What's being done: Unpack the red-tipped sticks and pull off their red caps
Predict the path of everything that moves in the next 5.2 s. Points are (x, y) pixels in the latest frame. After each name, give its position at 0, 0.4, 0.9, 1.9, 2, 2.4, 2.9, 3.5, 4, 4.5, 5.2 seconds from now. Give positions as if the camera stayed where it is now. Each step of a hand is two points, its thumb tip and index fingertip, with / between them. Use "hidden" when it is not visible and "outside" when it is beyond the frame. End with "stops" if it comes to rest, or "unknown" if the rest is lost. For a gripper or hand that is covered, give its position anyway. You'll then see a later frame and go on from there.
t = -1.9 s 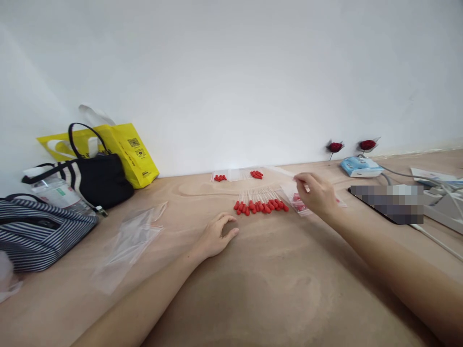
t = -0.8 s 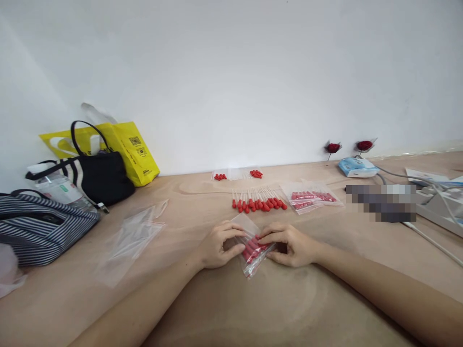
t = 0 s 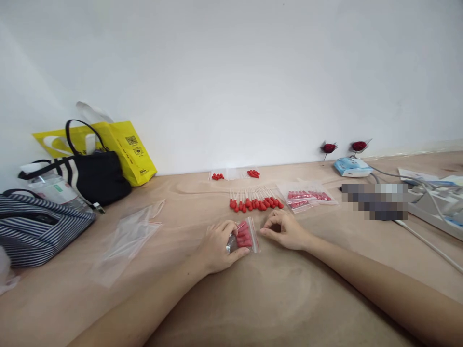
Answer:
clear zip bag: (240, 237) (239, 237) (235, 244) (233, 244) (233, 244) (233, 245) (232, 246) (234, 248) stops
left hand: (247, 250)/(238, 239) (248, 248)/(240, 236) (249, 225)/(261, 230) (248, 225)/(255, 230) (247, 225)/(255, 231) (249, 225)/(251, 232) (251, 230)/(257, 230) (251, 228)/(253, 231) stops
right hand: (262, 232)/(266, 233) (252, 239)/(257, 243) (263, 235)/(259, 234) (253, 236)/(257, 245) (253, 236)/(257, 245) (258, 230)/(257, 236) (249, 233)/(256, 244) (251, 233)/(256, 243) (253, 231)/(258, 240) (254, 227)/(259, 240) (255, 227)/(258, 240)

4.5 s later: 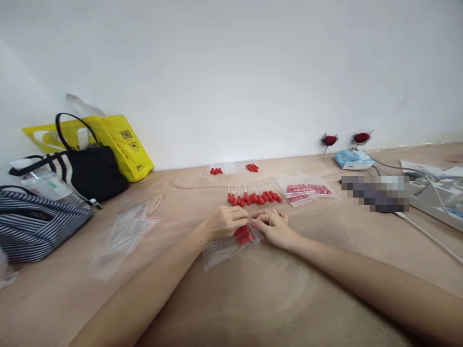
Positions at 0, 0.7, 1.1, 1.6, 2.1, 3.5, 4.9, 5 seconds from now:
clear zip bag: (231, 245) (231, 245) (232, 246) (233, 244) (236, 236) (240, 231) (232, 232) (232, 232)
bunch of red-tipped sticks: hidden hidden hidden hidden (241, 240) (247, 234) (269, 226) (274, 225)
left hand: (246, 223)/(247, 226) (247, 222)/(250, 226) (246, 223)/(248, 227) (244, 220)/(247, 225) (229, 238)/(234, 223) (233, 240)/(241, 222) (220, 242)/(229, 225) (220, 242)/(229, 225)
right hand: (252, 221)/(256, 235) (253, 222)/(255, 234) (252, 222)/(254, 233) (257, 220)/(259, 228) (254, 226)/(254, 227) (257, 240)/(250, 231) (269, 234)/(262, 229) (273, 233)/(265, 229)

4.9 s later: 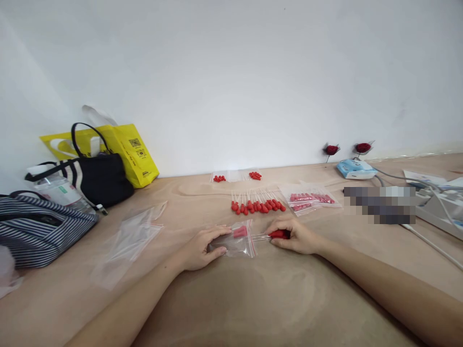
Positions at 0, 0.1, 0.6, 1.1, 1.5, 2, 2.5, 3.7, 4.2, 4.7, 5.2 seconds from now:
clear zip bag: (236, 240) (236, 240) (232, 241) (232, 241) (232, 241) (235, 241) (239, 246) (235, 248) (224, 250) (160, 229) (163, 229)
bunch of red-tipped sticks: (274, 234) (278, 234) (280, 201) (242, 202) (245, 205) (246, 205) (246, 205) hidden hidden hidden hidden
bunch of red-tipped sticks: (237, 233) (237, 233) (237, 233) (237, 233) (237, 233) (237, 233) (244, 240) (298, 193) (258, 199) (256, 201) hidden
left hand: (224, 250)/(233, 232) (225, 250)/(233, 232) (229, 221)/(231, 209) (238, 216)/(238, 202) (238, 215)/(239, 202) (233, 225)/(236, 217) (236, 251)/(243, 235) (227, 240)/(230, 240) (213, 238)/(215, 228) (146, 226)/(144, 220) (224, 228)/(225, 223)
right hand: (274, 243)/(267, 238) (277, 241)/(270, 237) (276, 204)/(273, 199) (242, 202)/(240, 203) (245, 206)/(245, 205) (256, 238)/(254, 236) (250, 247)/(251, 238) (295, 196)/(296, 193) (258, 200)/(253, 199) (251, 199)/(254, 201) (299, 207)/(296, 198)

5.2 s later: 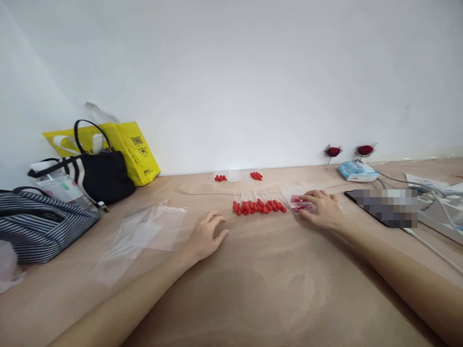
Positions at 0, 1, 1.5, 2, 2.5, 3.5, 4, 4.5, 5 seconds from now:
clear zip bag: (300, 200) (264, 221) (229, 241) (221, 231) (257, 229) (262, 239) (261, 237) (260, 243) (260, 243)
bunch of red-tipped sticks: hidden (271, 216) (232, 245) (228, 234) (253, 236) (254, 242) stops
bunch of red-tipped sticks: hidden hidden (237, 234) (233, 228) (263, 224) (255, 227) (252, 225) hidden hidden
left hand: (224, 228)/(225, 223) (244, 243)/(244, 217) (209, 238)/(222, 238) (229, 251)/(232, 255) (245, 236)/(245, 240) (246, 236)/(242, 230) (243, 234)/(241, 228) (249, 234)/(242, 227) unknown
right hand: (300, 208)/(297, 200) (286, 211)/(281, 210) (249, 243)/(244, 245) (243, 238)/(242, 240) (268, 233)/(267, 231) (266, 230)/(265, 221) (272, 226)/(275, 227) (247, 229)/(240, 230) (245, 227)/(242, 231)

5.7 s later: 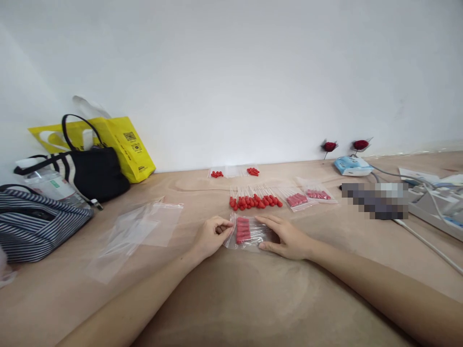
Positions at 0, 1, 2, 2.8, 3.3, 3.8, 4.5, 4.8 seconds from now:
bunch of red-tipped sticks: (246, 235) (247, 236) (237, 234) (216, 232) (193, 227) (223, 199) (225, 202) (226, 202)
left hand: (233, 230)/(235, 228) (244, 246)/(247, 231) (237, 239)/(242, 231) (221, 238)/(223, 231) (206, 228)/(201, 229) (236, 197)/(229, 198) (229, 197)/(224, 199) (215, 199)/(212, 200)
right hand: (261, 249)/(254, 217) (258, 235)/(253, 218) stops

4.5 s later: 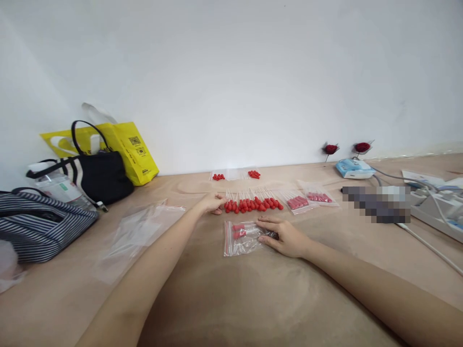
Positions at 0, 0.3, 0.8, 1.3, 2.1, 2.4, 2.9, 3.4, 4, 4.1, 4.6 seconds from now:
bunch of red-tipped sticks: (242, 231) (241, 232) (241, 231) (240, 232) (219, 235) (216, 241) (190, 244) (215, 206) stops
left hand: (230, 199)/(226, 202) (217, 202)/(214, 202) (217, 206)/(216, 208) (240, 241)/(243, 232) (218, 240)/(221, 237) (211, 251)/(220, 238) (193, 251)/(192, 249) (228, 204)/(218, 206) (221, 204)/(215, 207) (219, 204)/(214, 208) (238, 245)/(246, 227)
right hand: (261, 240)/(254, 223) (261, 239)/(254, 223) (262, 240)/(255, 223) (262, 238)/(253, 227) (261, 239)/(252, 228) (261, 239)/(252, 229) (262, 239)/(253, 229) (262, 239)/(252, 229) (262, 239)/(252, 225) (263, 236)/(254, 222) (262, 250)/(251, 231)

